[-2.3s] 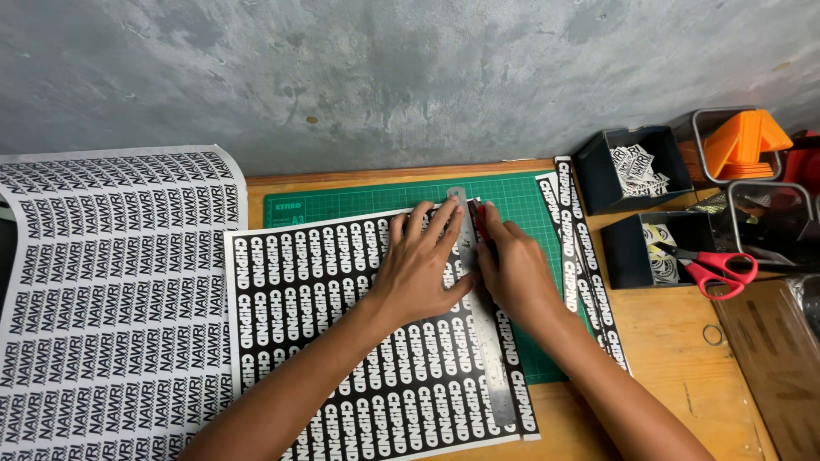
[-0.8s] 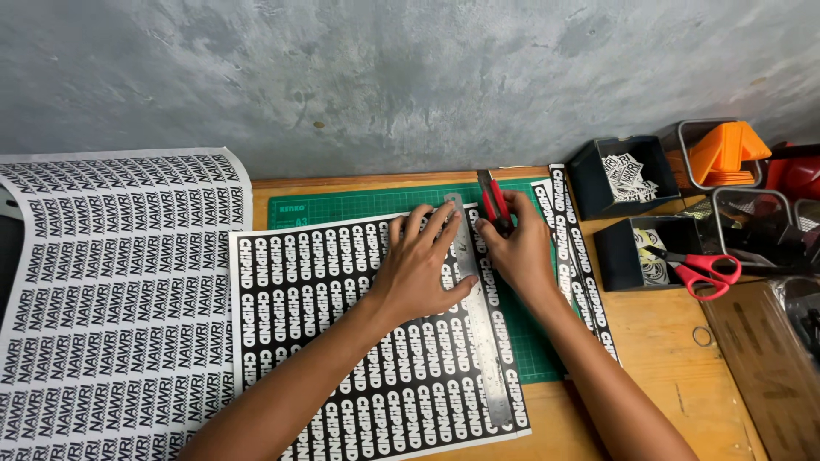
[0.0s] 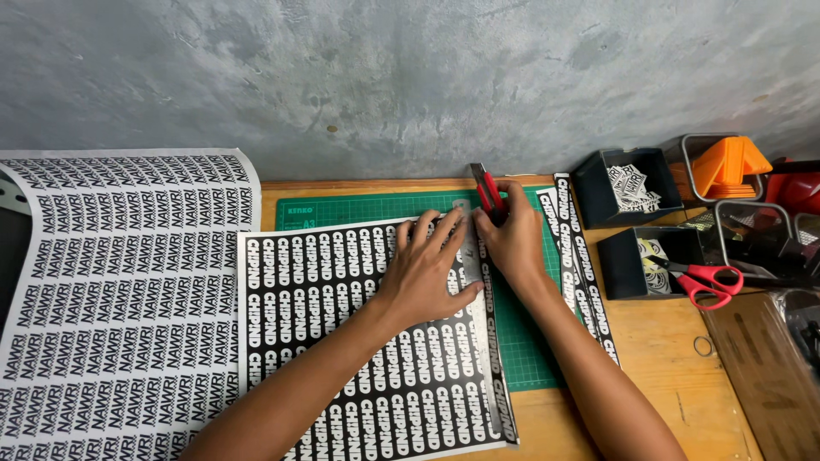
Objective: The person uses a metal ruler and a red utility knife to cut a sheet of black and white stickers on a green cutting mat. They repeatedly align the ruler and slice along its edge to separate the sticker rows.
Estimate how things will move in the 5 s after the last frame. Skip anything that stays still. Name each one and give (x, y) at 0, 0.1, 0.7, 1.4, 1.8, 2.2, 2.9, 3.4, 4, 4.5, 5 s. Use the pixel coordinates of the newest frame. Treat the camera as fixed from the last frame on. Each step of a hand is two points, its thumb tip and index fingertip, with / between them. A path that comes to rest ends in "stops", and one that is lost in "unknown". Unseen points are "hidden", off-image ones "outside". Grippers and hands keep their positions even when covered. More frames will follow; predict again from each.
red utility knife: (488, 193) (495, 191) (496, 192) (540, 245) (546, 224) (487, 202) (478, 196) (528, 216) (565, 281) (502, 277) (491, 277)
black CHPMD sticker strip: (493, 327) (500, 327) (506, 328) (546, 329) (548, 313) (548, 314) (548, 314) (547, 310) (567, 299) (567, 276) (567, 276)
left hand: (478, 285)/(464, 225) (478, 285)/(465, 224) (465, 249)/(466, 226) (463, 254)/(472, 225) (464, 267)/(462, 243) (464, 269)/(461, 243) (464, 270)/(461, 244) (464, 270)/(461, 243) (462, 279)/(461, 244) (458, 328)/(453, 246) (468, 324)/(462, 243)
right hand: (476, 212)/(491, 187) (487, 213)/(499, 187) (475, 217)/(493, 192) (518, 272)/(541, 239) (521, 244)/(550, 218) (478, 222)/(492, 196) (479, 218)/(487, 191) (530, 238)/(538, 212) (559, 304)/(575, 283) (492, 302)/(509, 277) (490, 301)/(499, 276)

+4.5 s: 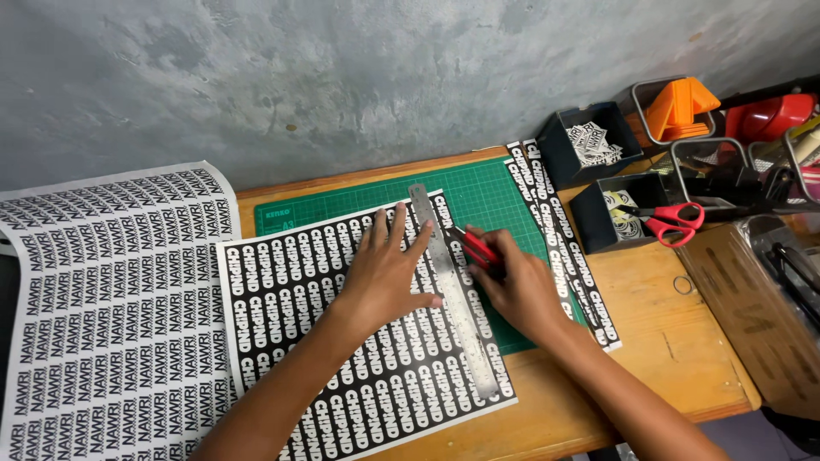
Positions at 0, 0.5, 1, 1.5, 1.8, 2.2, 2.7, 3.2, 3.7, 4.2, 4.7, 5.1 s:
red utility knife: (478, 248) (467, 250) (481, 230) (479, 239) (487, 234) (490, 248) (485, 251) (485, 258) stops
metal ruler: (451, 291) (457, 289) (472, 270) (475, 265) (473, 263) (476, 260) (477, 259) (479, 263) stops
black CHPMD sticker sheet: (359, 324) (365, 321) (388, 292) stops
left hand: (442, 303)/(426, 226) (450, 298)/(435, 222) (465, 272)/(448, 201) (413, 272)/(431, 210) (451, 260)/(438, 187) (488, 276)/(463, 200) (489, 274)/(463, 199) (491, 278)/(469, 201) (485, 269)/(453, 183) (485, 270)/(455, 184) (472, 257)/(463, 193) (484, 263)/(457, 197)
right hand: (472, 274)/(484, 248) (469, 273)/(474, 248) (481, 257)/(489, 232) (476, 260)/(489, 240) (478, 256)/(493, 236) (484, 272)/(495, 244) (486, 275)/(495, 251) (490, 283)/(497, 260) stops

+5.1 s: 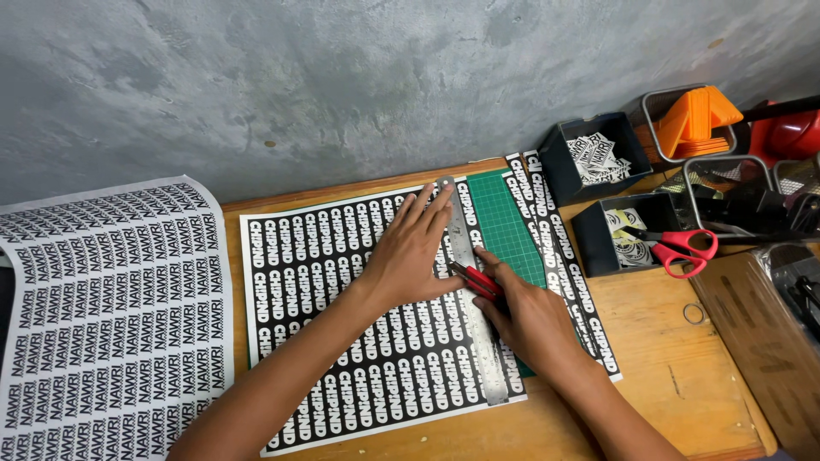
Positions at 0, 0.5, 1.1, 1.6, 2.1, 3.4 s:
red utility knife: (478, 280) (477, 280) (476, 280) (477, 280) (477, 279) (501, 264)
right hand: (480, 306)/(488, 282) (480, 305)/(487, 282) (480, 304)/(487, 281) (480, 304)/(484, 273) (481, 305)/(488, 279) (497, 296)/(508, 267)

